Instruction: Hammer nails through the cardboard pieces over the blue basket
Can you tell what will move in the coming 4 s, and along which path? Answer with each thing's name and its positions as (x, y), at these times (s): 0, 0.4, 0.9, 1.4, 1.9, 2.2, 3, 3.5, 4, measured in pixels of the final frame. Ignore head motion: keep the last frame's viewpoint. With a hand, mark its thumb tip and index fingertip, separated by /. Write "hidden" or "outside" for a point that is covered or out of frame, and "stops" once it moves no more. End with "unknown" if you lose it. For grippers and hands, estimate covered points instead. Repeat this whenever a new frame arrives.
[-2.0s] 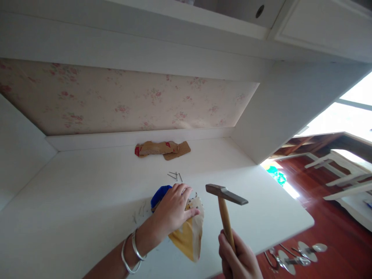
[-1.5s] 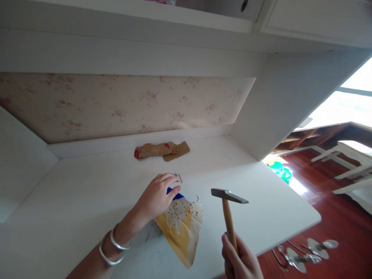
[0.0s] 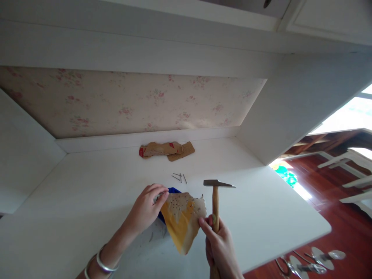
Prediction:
yellow and brown perforated cardboard piece: (183, 218) (182, 218) (182, 217) (181, 218) (185, 221) (188, 222) (188, 223) (191, 227) (190, 224)
thin metal nail: (181, 177) (181, 177) (181, 177) (171, 169) (180, 203) hidden hidden hidden hidden
left hand: (167, 192)/(169, 191) (170, 177)/(172, 177) (179, 173)/(178, 175) (167, 169)/(172, 170) (183, 206)/(183, 209) (192, 210)/(194, 215) (190, 210)/(191, 216) (191, 219)/(193, 224) (190, 208)/(193, 210)
right hand: (201, 216)/(209, 226) (202, 212)/(208, 225) (205, 209)/(206, 223) (203, 211)/(208, 224) (202, 214)/(208, 224) stops

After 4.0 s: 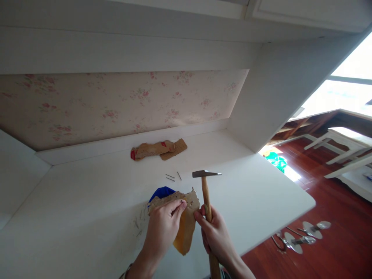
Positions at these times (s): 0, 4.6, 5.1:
left hand: (184, 204)/(186, 205) (188, 212)/(183, 195) (188, 212)/(182, 195)

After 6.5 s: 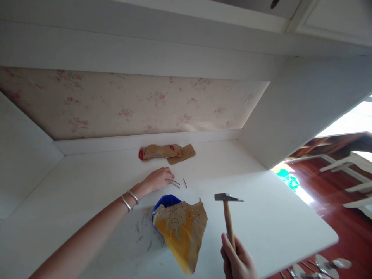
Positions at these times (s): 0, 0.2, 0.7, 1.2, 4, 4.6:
hammer with wooden handle: (228, 220) (233, 221) (229, 220) (222, 214) (215, 233) (221, 217)
yellow and brown perforated cardboard piece: (182, 230) (182, 230) (182, 230) (182, 230) (190, 237) (191, 237)
left hand: (173, 181)/(175, 180) (176, 179)/(177, 180) (174, 176)/(175, 178) (154, 194)/(153, 195) (194, 211)/(195, 219) (194, 209)/(197, 215)
right hand: (222, 232)/(227, 252) (226, 233)/(231, 252) (223, 232)/(229, 253) (210, 223)/(213, 233) (216, 256)/(222, 277) (213, 221)/(213, 233)

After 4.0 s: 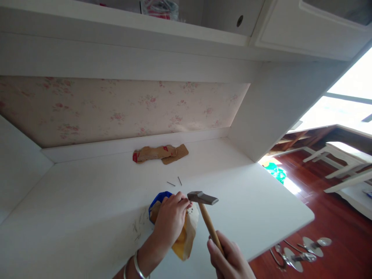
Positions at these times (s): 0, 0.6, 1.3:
hammer with wooden handle: (208, 220) (213, 206) (210, 199)
right hand: (208, 239)/(214, 258) (206, 211)/(206, 222) (200, 206)/(205, 213)

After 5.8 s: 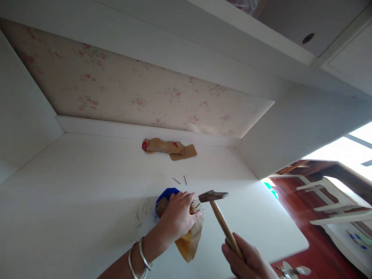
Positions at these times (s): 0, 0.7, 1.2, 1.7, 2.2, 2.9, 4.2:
hammer with wooden handle: hidden hidden (221, 221) (242, 216) (239, 222) (224, 211) (221, 214)
yellow and brown perforated cardboard piece: (188, 236) (188, 236) (188, 235) (188, 233) (183, 222) (183, 222) (187, 225)
thin metal nail: (177, 181) (177, 181) (177, 181) (177, 181) (177, 181) (178, 181) (190, 197)
left hand: (199, 213)/(199, 197) (198, 213)/(198, 196) (200, 214)/(199, 196) (200, 214)/(198, 194) (184, 182)/(184, 185) (179, 179)/(176, 182) (199, 201)/(196, 207)

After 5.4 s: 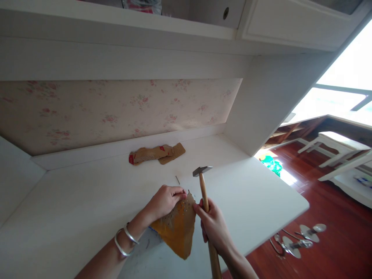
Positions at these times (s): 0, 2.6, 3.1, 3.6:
hammer with wooden handle: (204, 194) hidden hidden (210, 206)

